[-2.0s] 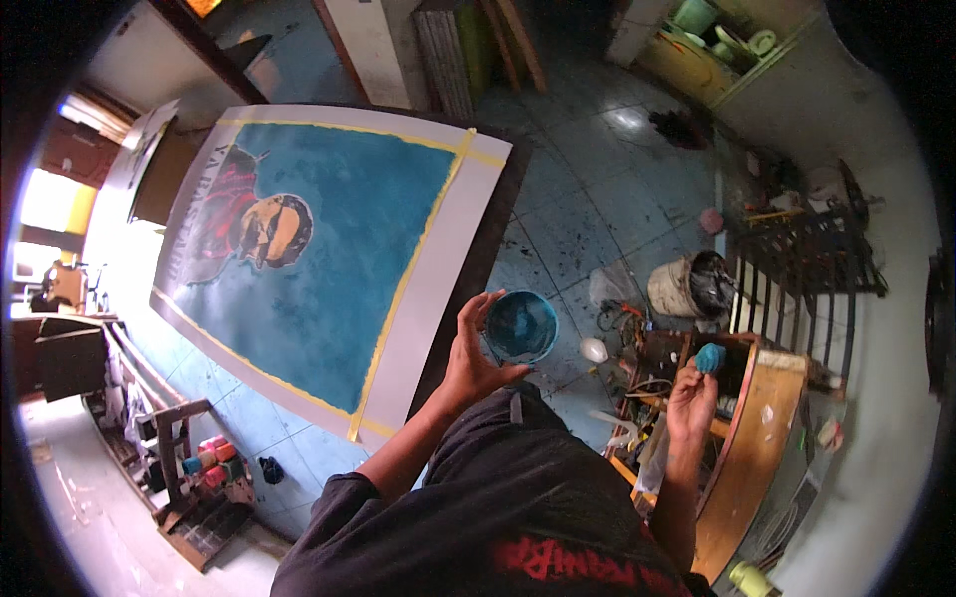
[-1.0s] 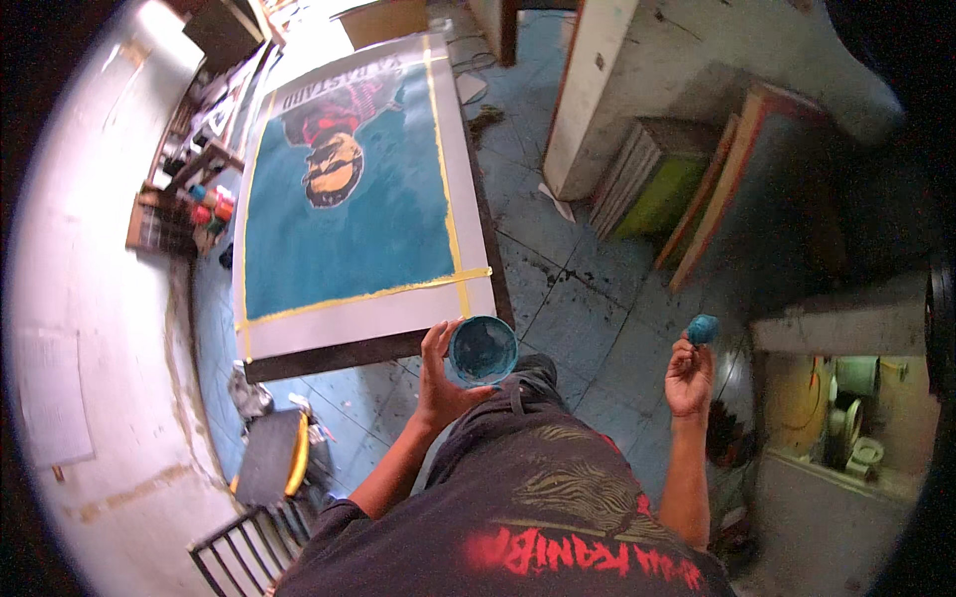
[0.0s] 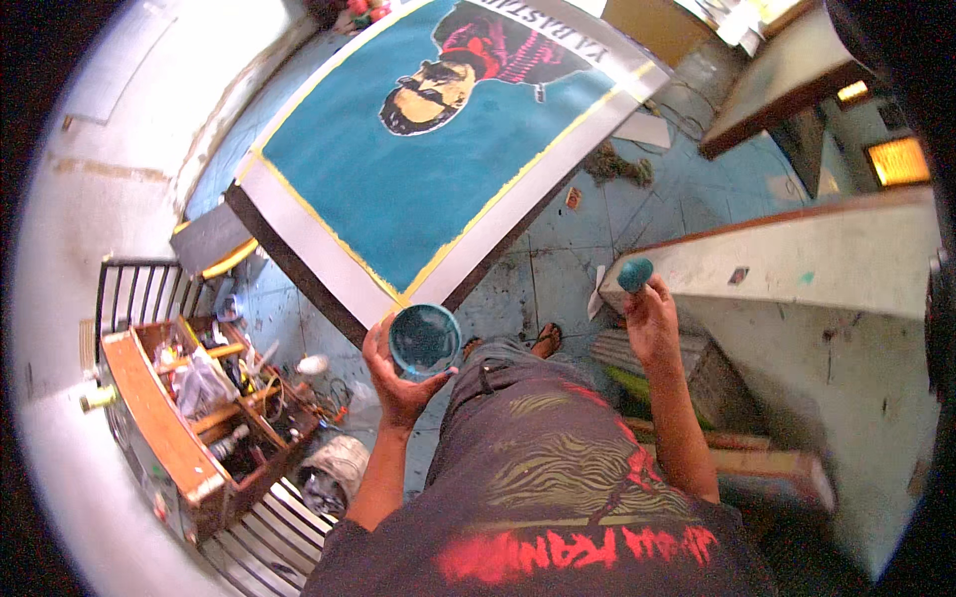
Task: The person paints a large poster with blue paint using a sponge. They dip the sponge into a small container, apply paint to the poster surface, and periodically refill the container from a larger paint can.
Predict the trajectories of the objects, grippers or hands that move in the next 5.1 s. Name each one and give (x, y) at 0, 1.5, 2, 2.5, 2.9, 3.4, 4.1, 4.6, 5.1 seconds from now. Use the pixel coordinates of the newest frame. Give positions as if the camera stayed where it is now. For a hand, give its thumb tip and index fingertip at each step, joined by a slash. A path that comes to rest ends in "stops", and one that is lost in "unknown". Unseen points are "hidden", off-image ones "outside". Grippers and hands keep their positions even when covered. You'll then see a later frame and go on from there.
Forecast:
small round container of blue paint: (424, 340) (445, 294) (457, 291) (451, 298) (446, 303) (447, 303) (443, 307) (437, 308) (426, 334)
small paint-stained sponge: (635, 275) (500, 121) (494, 119) (501, 139) (487, 117) (500, 133) (503, 128) (458, 169) (452, 163)
left hand: (455, 375)/(376, 324) (490, 285)/(395, 320) (503, 276)/(409, 326) (494, 281)/(404, 336) (489, 287)/(400, 339) (490, 285)/(402, 338) (485, 292)/(395, 343) (481, 295)/(390, 342) (467, 319)/(384, 371)
right hand: (644, 287)/(643, 276) (512, 121)/(504, 117) (501, 116)/(491, 117) (512, 133)/(499, 138) (498, 115)/(486, 119) (513, 130)/(500, 135) (510, 124)/(503, 128) (468, 164)/(457, 169) (457, 154)/(445, 162)

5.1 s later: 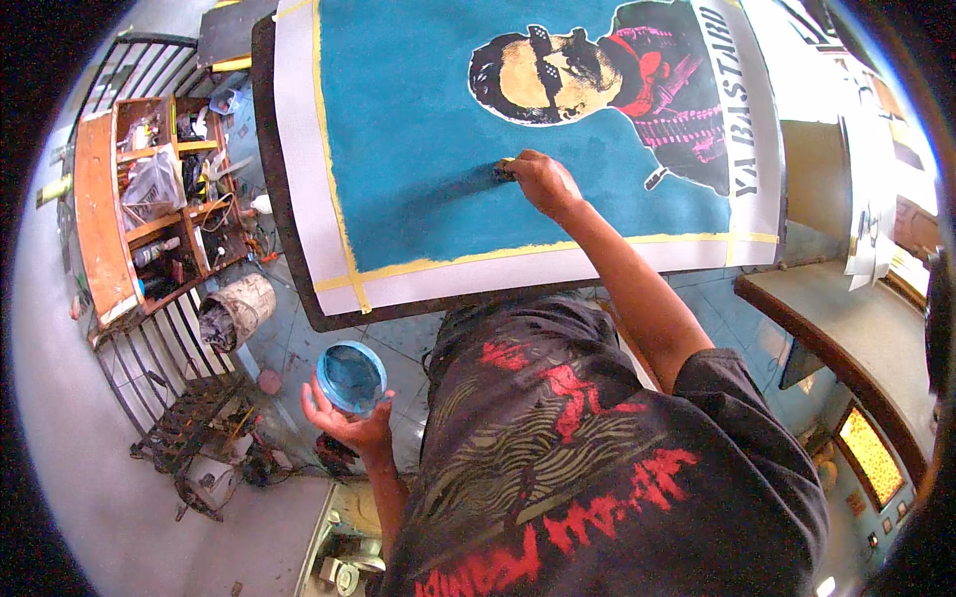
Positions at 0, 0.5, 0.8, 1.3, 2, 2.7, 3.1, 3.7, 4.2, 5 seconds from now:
small round container of blue paint: (351, 378) (334, 388) (324, 389) (314, 388) (314, 393) (314, 399) (314, 399) (314, 395) (312, 381) (314, 375)
small paint-stained sponge: (505, 170) (476, 176) (470, 162) (477, 174) (452, 179) (432, 165) (433, 159) (487, 130) (496, 192) (499, 190)
left hand: (392, 392)/(302, 386) (374, 399)/(290, 395) (360, 401)/(284, 397) (348, 399)/(275, 394) (346, 404)/(276, 401) (348, 410)/(278, 411) (347, 406)/(278, 407) (348, 402)/(278, 402) (346, 395)/(272, 393) (348, 389)/(273, 382)
right hand: (518, 166)/(499, 161) (488, 176)/(474, 172) (486, 167)/(468, 162) (490, 176)/(473, 172) (468, 189)/(455, 184) (445, 170)/(432, 170) (448, 168)/(433, 168) (500, 135)/(490, 125) (503, 194)/(489, 189) (509, 190)/(496, 186)

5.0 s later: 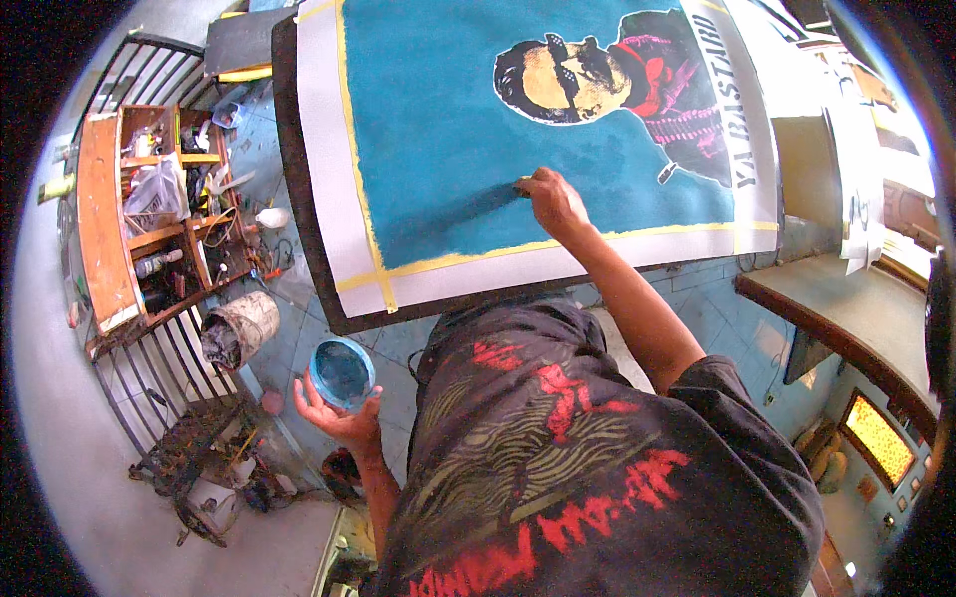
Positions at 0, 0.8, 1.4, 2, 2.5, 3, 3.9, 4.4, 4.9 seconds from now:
small round container of blue paint: (341, 373) (349, 368) (362, 357) (380, 341) (489, 208) (490, 219) (427, 285) (415, 296) (409, 301)
small paint-stained sponge: (523, 187) (510, 153) (559, 178) (563, 151) (515, 206) (582, 184) (571, 167) (551, 153) (572, 163)
left hand: (379, 387)/(295, 383) (387, 382)/(299, 377) (399, 372)/(311, 366) (425, 356)/(327, 339) (514, 241)/(437, 190) (523, 250)/(439, 199) (460, 305)/(373, 280) (452, 313)/(362, 293) (445, 317)/(355, 303)
right hand: (533, 186)/(520, 182) (519, 154)/(503, 153) (568, 180)/(552, 174) (574, 157)/(564, 148) (550, 218)/(525, 199) (603, 187)/(588, 176) (583, 176)/(568, 170) (562, 162)/(549, 158) (585, 170)/(569, 165)

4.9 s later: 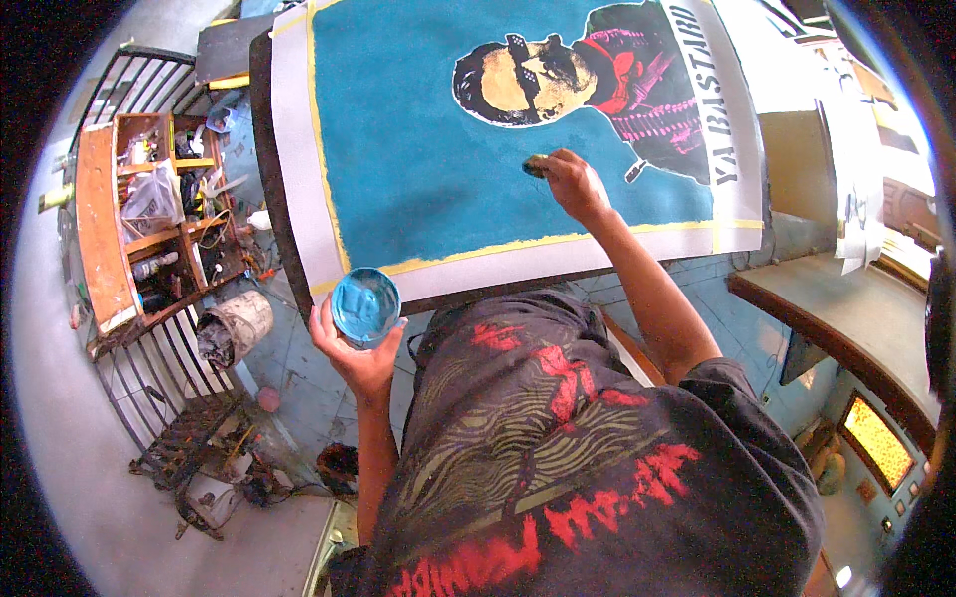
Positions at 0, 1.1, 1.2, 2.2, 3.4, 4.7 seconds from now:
small round container of blue paint: (364, 306) (363, 310) (363, 309) (363, 302) (367, 304) (347, 324)
small paint-stained sponge: (535, 166) (529, 187) (526, 192) (512, 162) (526, 150) (486, 140)
left hand: (400, 321)/(315, 308) (396, 327)/(310, 306) (396, 326)/(310, 306) (395, 320)/(310, 298) (400, 322)/(314, 304) (381, 337)/(298, 328)
right hand: (548, 172)/(533, 168) (541, 200)/(528, 189) (537, 200)/(524, 189) (523, 168)/(509, 159) (541, 151)/(526, 146) (490, 136)/(484, 135)

